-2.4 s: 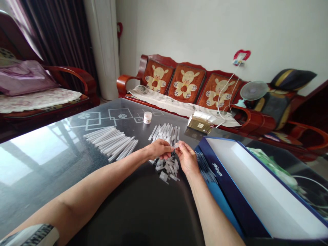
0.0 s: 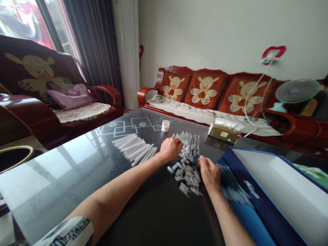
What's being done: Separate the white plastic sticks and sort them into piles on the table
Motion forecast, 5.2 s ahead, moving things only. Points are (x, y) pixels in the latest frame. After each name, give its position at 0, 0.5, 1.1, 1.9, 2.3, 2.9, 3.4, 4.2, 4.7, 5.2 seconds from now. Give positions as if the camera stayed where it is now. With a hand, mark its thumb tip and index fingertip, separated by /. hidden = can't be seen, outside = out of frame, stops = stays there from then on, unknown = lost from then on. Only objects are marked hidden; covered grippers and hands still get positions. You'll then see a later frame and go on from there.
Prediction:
white plastic stick: hidden hidden hidden hidden hidden (174, 139) (189, 153) (171, 151) stops
left hand: (181, 143)/(180, 144) (139, 135)/(138, 136) (130, 130)/(128, 130) (164, 140)/(165, 140) (170, 142)/(171, 139) (170, 141)/(173, 139) (181, 154)/(185, 152) (194, 159)/(191, 158) stops

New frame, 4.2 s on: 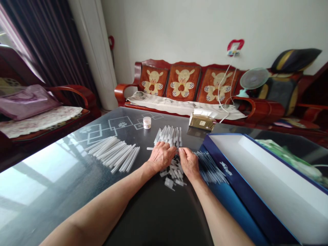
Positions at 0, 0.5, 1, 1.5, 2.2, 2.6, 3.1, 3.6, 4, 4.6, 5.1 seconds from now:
right hand: (181, 149)/(178, 151) (180, 149)/(177, 149) (179, 149)/(177, 149) (180, 149)/(178, 149) (178, 151)/(177, 147) (179, 150)/(177, 149) (179, 150)/(177, 148) (179, 150)/(177, 149) (180, 149)/(177, 148) (188, 148)/(187, 143) (181, 151)/(177, 150)

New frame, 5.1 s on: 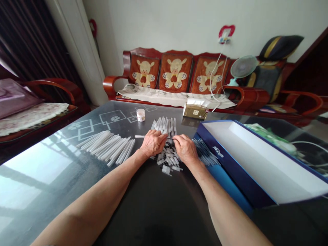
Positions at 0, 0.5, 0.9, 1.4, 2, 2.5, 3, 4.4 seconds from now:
white plastic stick: (143, 137) (144, 138) (165, 126) (172, 132) (174, 136) (173, 136) (165, 133) hidden
left hand: (166, 139)/(168, 135) (165, 137)/(169, 133) (165, 128)/(168, 123) (161, 127)/(161, 126) (171, 138)/(170, 137) (174, 139)/(171, 142) (165, 134)/(166, 137) (131, 128)/(132, 129)
right hand: (176, 139)/(172, 138) (204, 143)/(201, 144) (185, 134)/(181, 131) (184, 132)/(183, 134) (177, 131)/(178, 135) (178, 133)/(177, 134) (179, 140)/(176, 139) (174, 142)/(173, 144)

